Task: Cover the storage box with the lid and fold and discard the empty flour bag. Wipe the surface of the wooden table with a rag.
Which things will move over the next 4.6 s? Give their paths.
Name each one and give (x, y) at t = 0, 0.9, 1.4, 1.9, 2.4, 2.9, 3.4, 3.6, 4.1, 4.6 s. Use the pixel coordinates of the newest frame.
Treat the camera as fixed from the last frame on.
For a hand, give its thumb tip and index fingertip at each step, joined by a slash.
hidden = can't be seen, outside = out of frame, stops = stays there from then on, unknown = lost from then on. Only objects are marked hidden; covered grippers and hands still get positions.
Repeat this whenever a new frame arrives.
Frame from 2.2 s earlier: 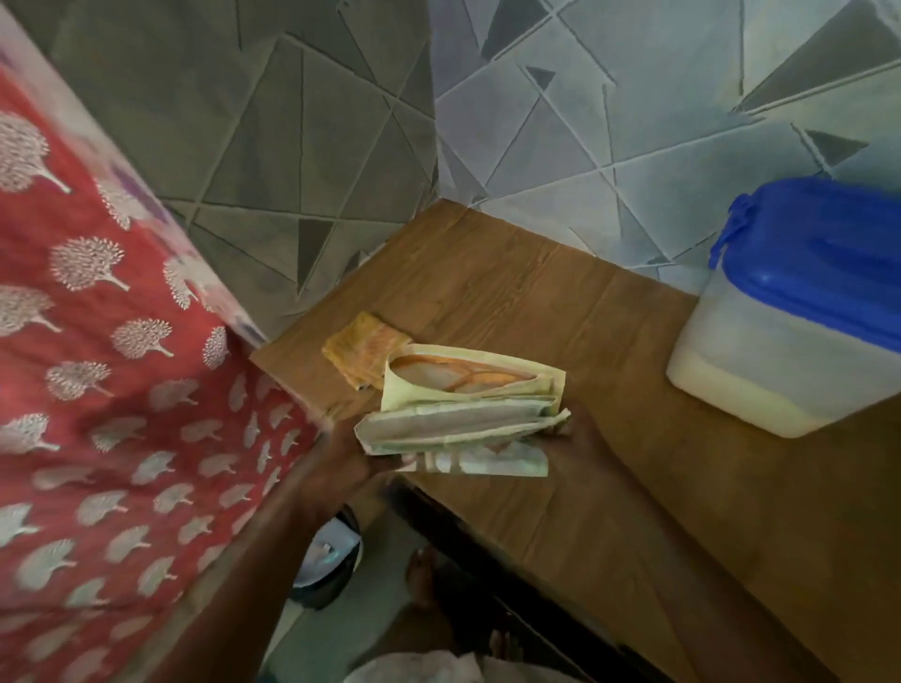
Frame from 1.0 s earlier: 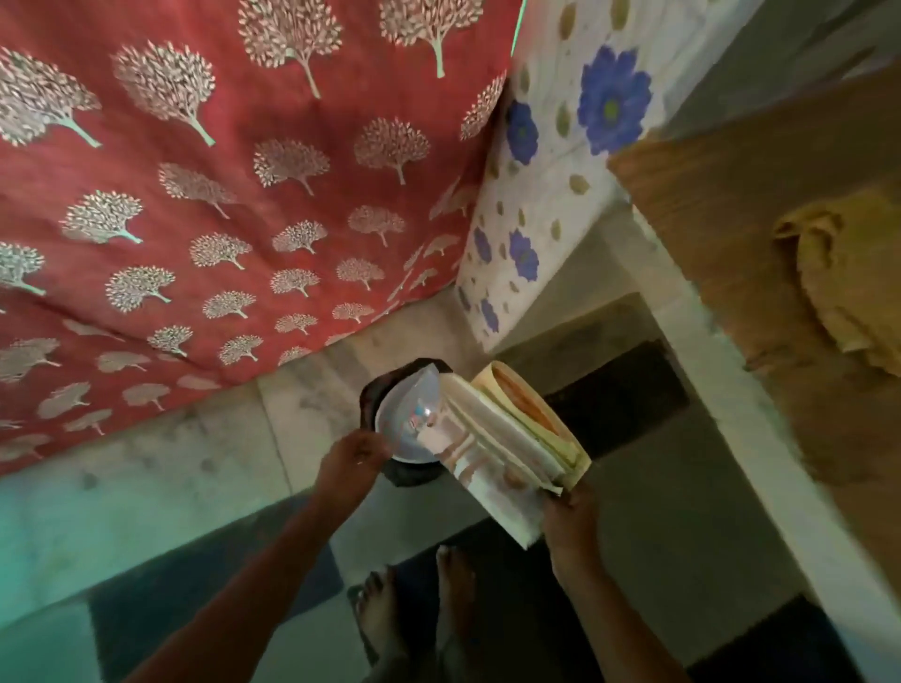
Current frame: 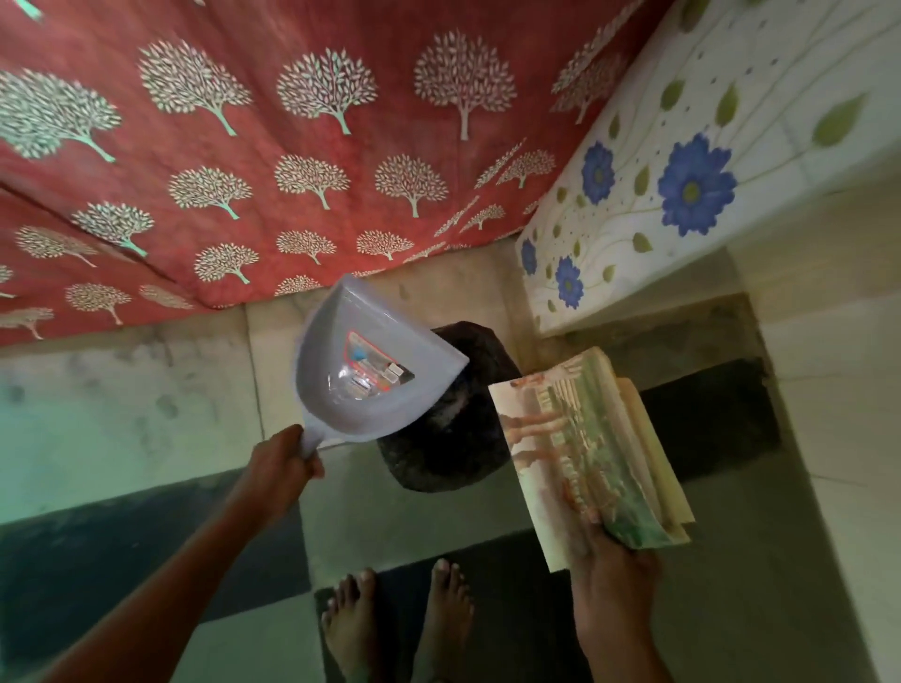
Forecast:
folded flour bag: (588, 453) (456, 420) (468, 424) stops
grey plastic dustpan: (369, 366) (397, 350) (453, 347) (641, 442) (802, 539) (880, 467) outside outside (876, 478) outside
left hand: (307, 452)/(314, 467) (355, 434)/(349, 446) (384, 465)/(371, 491) unknown
right hand: (584, 519)/(596, 506) (467, 429)/(468, 413) (543, 482)/(542, 462) unknown

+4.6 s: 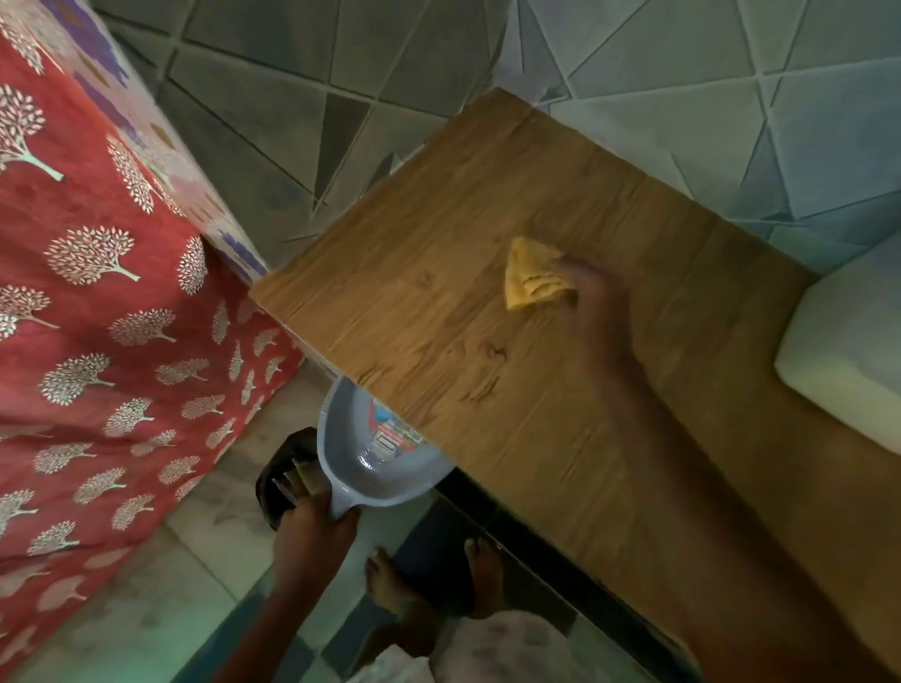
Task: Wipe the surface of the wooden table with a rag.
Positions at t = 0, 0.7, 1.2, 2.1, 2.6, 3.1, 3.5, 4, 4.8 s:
grey plastic dustpan: (377, 448) (415, 471) (431, 483) (459, 505) (487, 527) (459, 520) (487, 536) (535, 568) (589, 611)
yellow rag: (538, 273) (488, 365) (586, 330) (571, 394) (660, 360) (519, 588) (536, 417) (708, 426) (772, 455)
left hand: (356, 512)/(345, 511) (404, 532)/(394, 529) (411, 543)/(402, 539) (442, 571)/(434, 572) (472, 601)/(465, 624) (471, 615)/(463, 635) (472, 613)/(461, 619) (530, 638)/(508, 648) outside
right hand: (560, 302)/(552, 270) (512, 380)/(497, 344) (574, 364)/(570, 345) (567, 440)/(556, 411) (677, 393)/(667, 360) (548, 592)/(515, 571) (534, 451)/(513, 419) (740, 457)/(717, 417) (792, 492)/(779, 451)

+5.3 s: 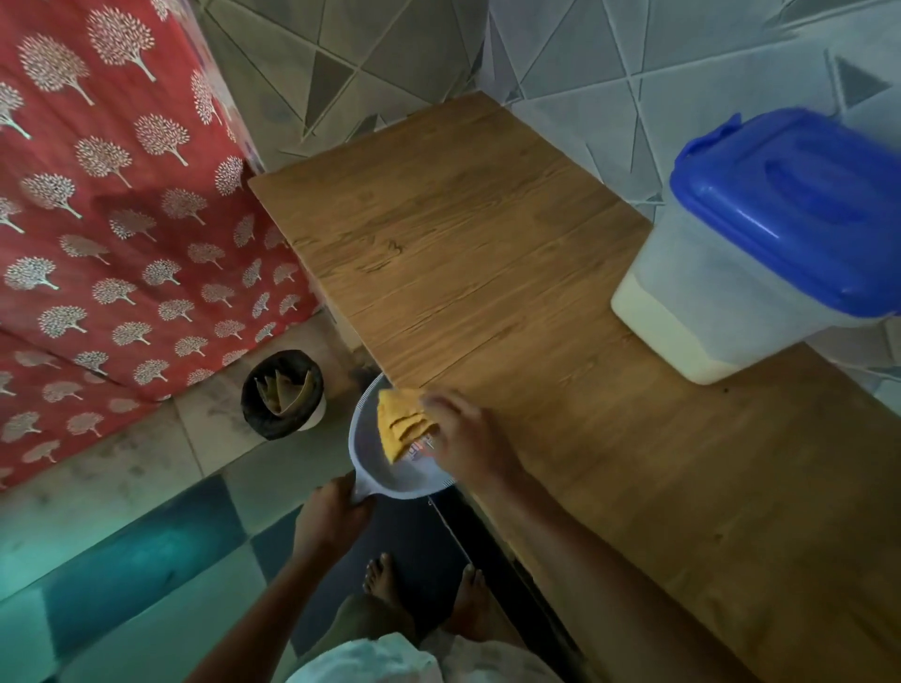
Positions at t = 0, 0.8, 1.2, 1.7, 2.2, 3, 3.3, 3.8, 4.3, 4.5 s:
grey plastic dustpan: (390, 448) (415, 469) (423, 486) (446, 515) (458, 541) (487, 574) (496, 582) (515, 609) (511, 620) (515, 629)
yellow rag: (405, 421) (461, 430) (505, 406) (712, 408) (473, 526) (530, 544) (706, 522) (786, 595) (645, 632) outside
left hand: (369, 502)/(364, 509) (381, 518)/(372, 508) (383, 540)/(371, 541) (406, 573)/(395, 583) (423, 599)/(416, 607) (453, 646)/(446, 666) (468, 658)/(457, 672) (479, 672)/outside outside outside
right hand: (436, 432)/(421, 403) (493, 455)/(491, 423) (501, 446)/(509, 423) (727, 455)/(738, 423) (511, 541)/(489, 500) (563, 579)/(537, 543) (677, 559)/(680, 518) (749, 635)/(776, 599) outside/(660, 630) outside

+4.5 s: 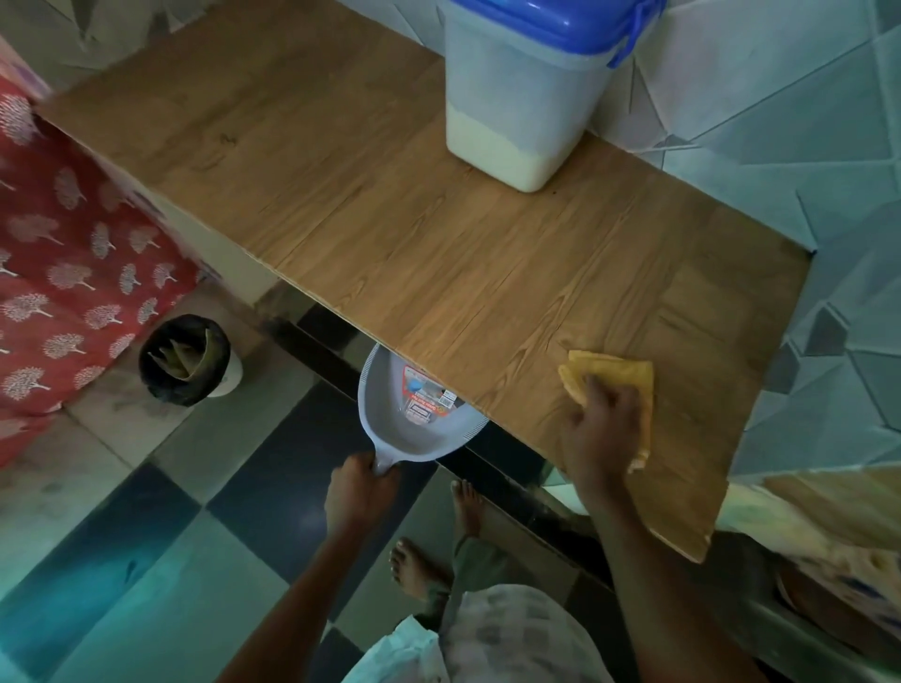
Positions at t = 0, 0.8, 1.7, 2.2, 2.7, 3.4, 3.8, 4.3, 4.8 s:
grey plastic dustpan: (415, 406) (432, 413) (236, 378) (118, 330) (112, 327) (140, 326) (132, 327) (188, 344) (183, 346)
yellow rag: (612, 391) (531, 364) (255, 326) (145, 257) (141, 271) (168, 294) (176, 299) (198, 310) (186, 311)
left hand: (395, 465)/(385, 480) (399, 472)/(392, 484) (210, 453)/(205, 468) (107, 372)/(105, 389) (102, 344)/(105, 348) (130, 355)/(122, 344) (120, 349)/(120, 356) (161, 369)/(159, 375) (157, 373)/(141, 372)
right hand: (577, 416)/(590, 384) (509, 401)/(518, 369) (275, 325)/(259, 307) (157, 252)/(149, 242) (148, 268)/(147, 255) (172, 289)/(166, 281) (182, 295)/(176, 287) (205, 308)/(193, 299) (191, 306)/(182, 304)

